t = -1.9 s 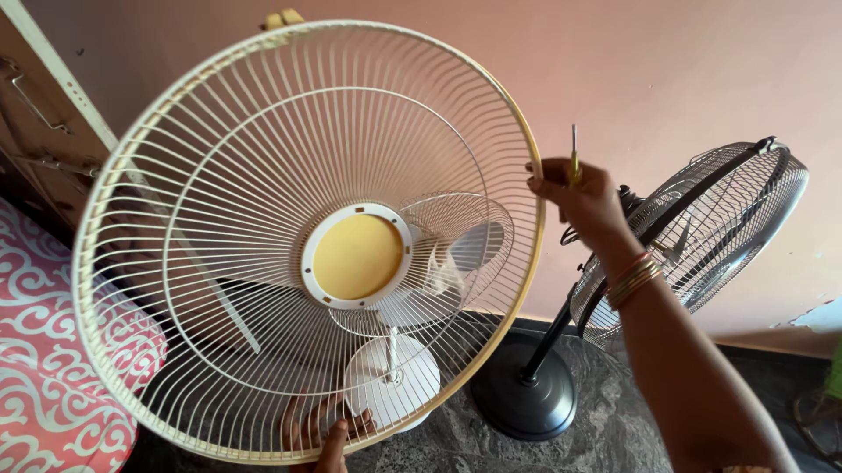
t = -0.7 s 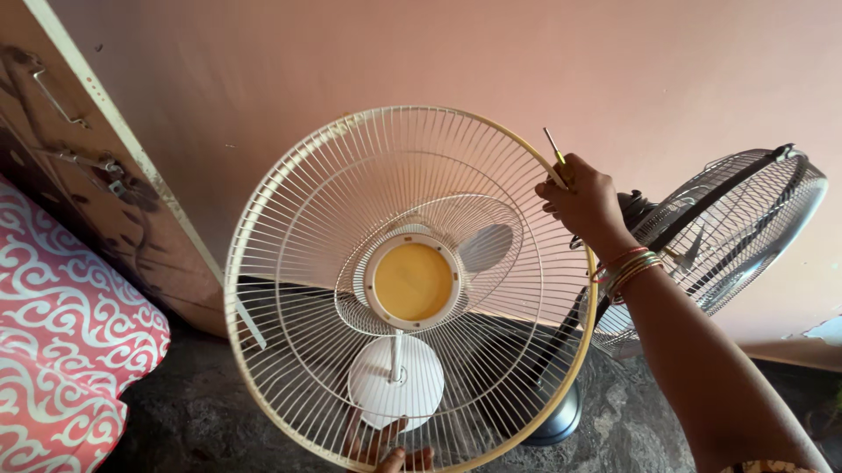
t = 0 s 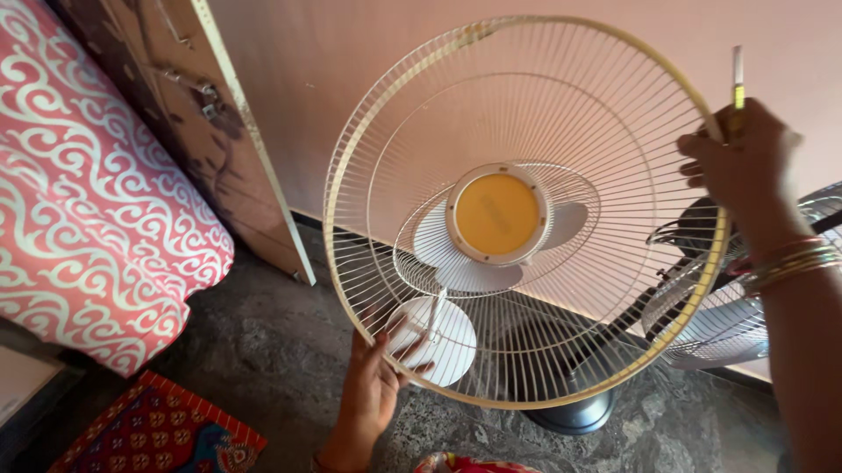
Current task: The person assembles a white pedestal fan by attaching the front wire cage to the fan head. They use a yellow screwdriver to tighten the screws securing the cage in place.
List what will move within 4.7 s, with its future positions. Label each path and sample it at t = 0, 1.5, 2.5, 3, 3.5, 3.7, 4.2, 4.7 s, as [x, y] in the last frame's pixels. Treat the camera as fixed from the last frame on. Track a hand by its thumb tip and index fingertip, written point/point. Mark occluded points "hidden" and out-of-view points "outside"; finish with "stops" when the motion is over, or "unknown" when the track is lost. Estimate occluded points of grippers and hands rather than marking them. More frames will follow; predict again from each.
white wire fan cage with yellow hub: [499, 214] [498, 261] [468, 302] [444, 313] [427, 324] [425, 326] [425, 331] [419, 335]
yellow screwdriver: [738, 96] [715, 173] [647, 220] [601, 218] [570, 217] [563, 218] [549, 222] [549, 224]
left hand: [386, 337]/[372, 306] [346, 296]/[348, 283] [343, 225]/[337, 229] [372, 214]/[343, 183] [409, 168]/[405, 164] [402, 172]/[402, 170] [408, 177]/[401, 176] [413, 179]/[403, 179]
right hand: [687, 136]/[704, 129] [669, 207]/[686, 204] [612, 247]/[621, 246] [577, 246]/[583, 242] [549, 244]/[555, 240] [538, 244]/[550, 240] [539, 241]/[553, 244] [541, 241]/[543, 245]

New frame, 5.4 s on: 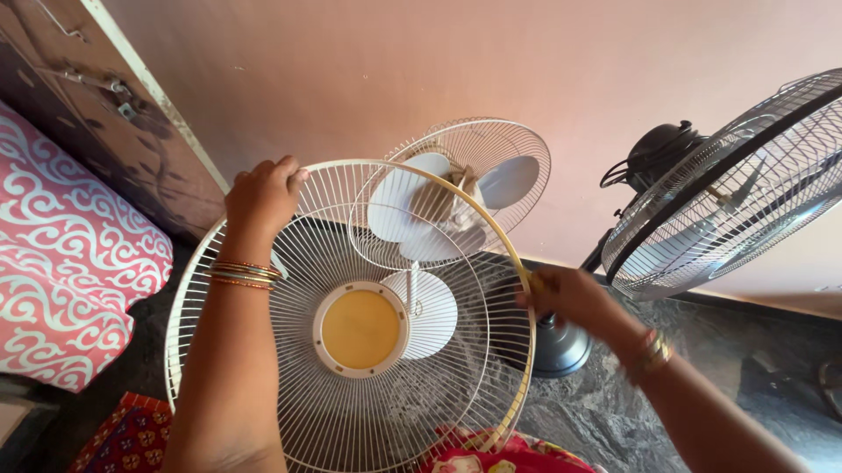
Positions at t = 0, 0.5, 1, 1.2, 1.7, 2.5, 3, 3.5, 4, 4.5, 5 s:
white wire fan cage with yellow hub: [360, 328] [366, 323] [408, 286] [425, 285] [428, 279] [429, 277] [432, 274] [436, 271] [438, 273] [433, 275] [430, 276]
yellow screwdriver: [531, 280] [547, 312] [585, 217] [598, 203] [603, 210] [602, 201] [614, 196] [600, 107] [593, 107] [578, 131] [595, 168]
left hand: [306, 172]/[292, 176] [305, 167]/[290, 171] [267, 160]/[254, 167] [279, 170]/[265, 179] [281, 162]/[266, 172] [284, 160]/[273, 173] [285, 155]/[272, 170] [285, 150]/[272, 165] stops
right hand: [517, 295]/[527, 298] [521, 349]/[535, 348] [570, 247]/[571, 237] [584, 231]/[582, 227] [584, 233]/[588, 219] [595, 210]/[586, 209] [614, 186]/[584, 212] [593, 130]/[579, 132] [574, 129]/[570, 125] [566, 154]/[569, 143] [581, 189]/[576, 185]

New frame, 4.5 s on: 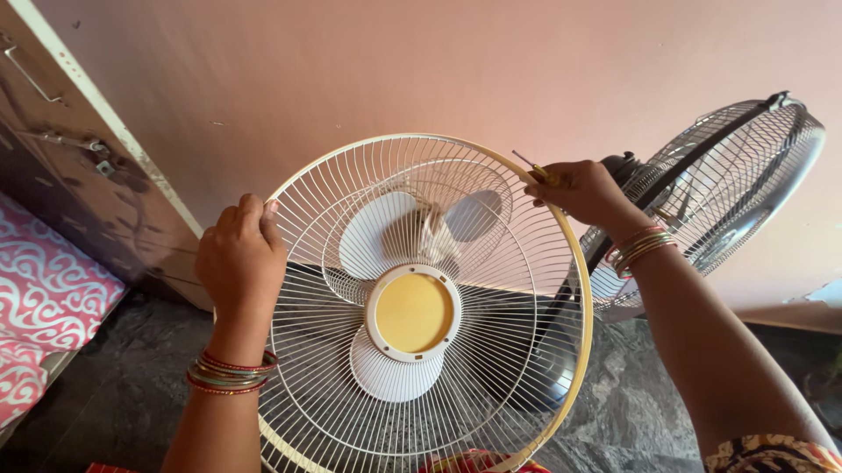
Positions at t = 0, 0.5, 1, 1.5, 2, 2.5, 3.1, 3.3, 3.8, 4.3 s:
white wire fan cage with yellow hub: [414, 313] [412, 314] [411, 309] [412, 291] [415, 190] [438, 131] [445, 157] [440, 162] [456, 183] [467, 194]
yellow screwdriver: [538, 169] [558, 201] [570, 232] [575, 196] [655, 15] outside outside outside outside hidden
left hand: [271, 204]/[258, 215] [270, 205]/[257, 215] [263, 205]/[252, 220] [245, 200]/[238, 218] [151, 199]/[191, 191] [332, 286]/[324, 274] [345, 299]/[326, 288] [348, 302]/[326, 287] [315, 287]/[307, 283] [324, 296]/[312, 279]
right hand: [530, 191]/[532, 181] [547, 221]/[544, 218] [556, 252]/[563, 243] [562, 207]/[572, 216] [644, 26]/[647, 41] outside/[686, 7] [677, 23]/[676, 32] [679, 34]/[678, 47] stops

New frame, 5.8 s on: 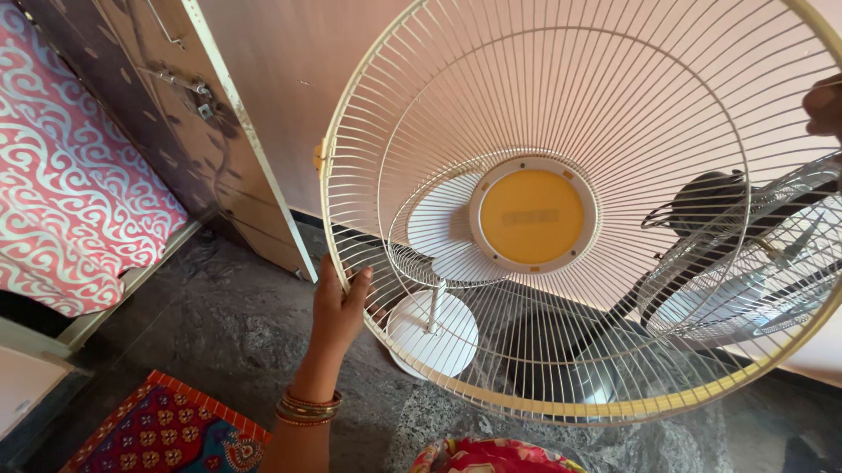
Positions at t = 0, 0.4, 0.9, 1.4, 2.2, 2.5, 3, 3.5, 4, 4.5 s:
white wire fan cage with yellow hub: [531, 215] [542, 194] [540, 184] [521, 184] [515, 278] [470, 266] [470, 268] [471, 256] [448, 294] [434, 306]
yellow screwdriver: hidden hidden hidden hidden [524, 155] [721, 81] [660, 140] [637, 95] [555, 137] [525, 132]
left hand: [368, 269]/[355, 266] [378, 276]/[366, 262] [432, 347]/[383, 291] [422, 341]/[374, 289] [454, 167]/[447, 146] [389, 172]/[378, 167] [314, 205]/[322, 207] [317, 211]/[316, 195] [368, 179]/[328, 157] [478, 141]/[467, 134]

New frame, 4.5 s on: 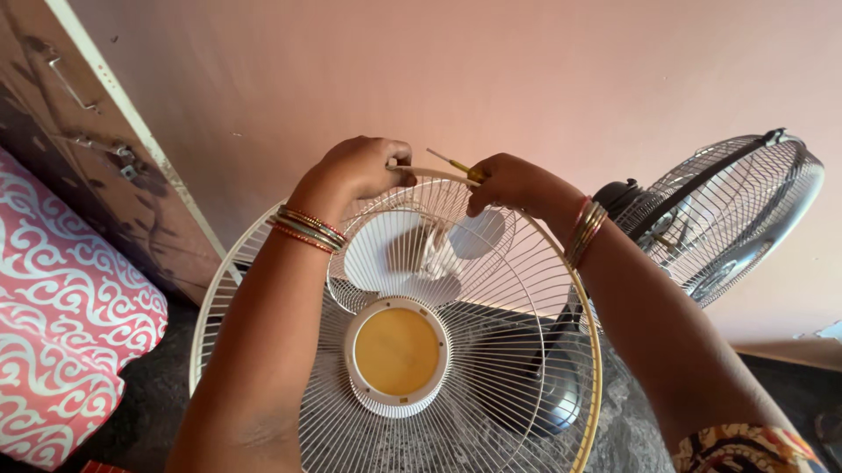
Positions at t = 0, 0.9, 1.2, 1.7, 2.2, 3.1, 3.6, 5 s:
yellow screwdriver: [458, 164] [440, 157] [432, 148] [435, 156] [442, 151] [464, 161] [457, 154] [448, 156]
left hand: [414, 180]/[403, 173] [416, 198]/[401, 178] [396, 167]/[385, 169] [401, 180]/[390, 172] [417, 174]/[399, 167] [360, 179]/[363, 172] [338, 181]/[336, 174] [388, 180]/[375, 176]
right hand: [468, 212]/[472, 200] [432, 174]/[457, 183] [428, 163]/[453, 181] [429, 176]/[461, 182] [441, 195]/[466, 177] [455, 186]/[484, 177] [451, 184]/[479, 174] [459, 177]/[461, 171]

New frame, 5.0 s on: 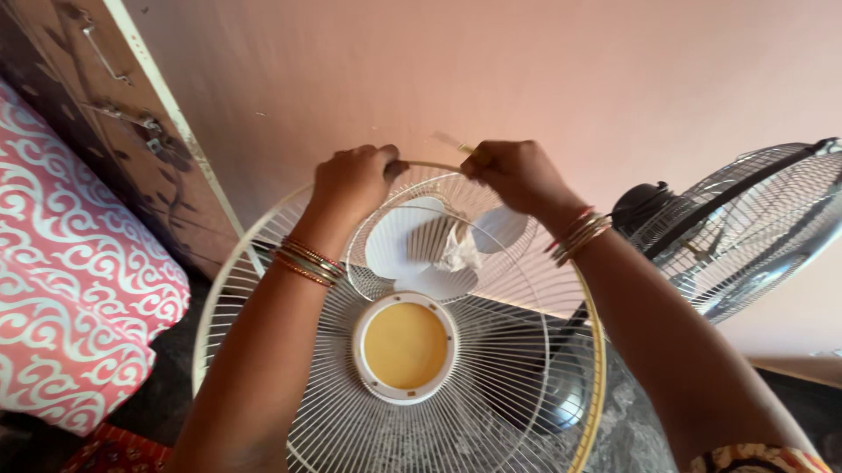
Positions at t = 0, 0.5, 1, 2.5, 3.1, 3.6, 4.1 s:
white wire fan cage with yellow hub: [405, 346] [390, 348] [385, 346] [471, 305] [426, 337] [407, 341] [398, 343]
yellow screwdriver: [464, 148] [549, 247] [570, 288] [577, 148] [463, 158] [545, 108] [517, 208]
left hand: [405, 170]/[391, 165] [386, 161]/[371, 164] [383, 156]/[368, 165] [293, 247]/[287, 245] [347, 228]/[314, 185] [406, 163]/[380, 167] [396, 170]/[374, 175]
right hand: [474, 170]/[476, 165] [542, 255]/[539, 256] [558, 313]/[564, 312] [570, 186]/[583, 177] [478, 187]/[477, 174] [534, 155]/[525, 139] [517, 230]/[524, 230]

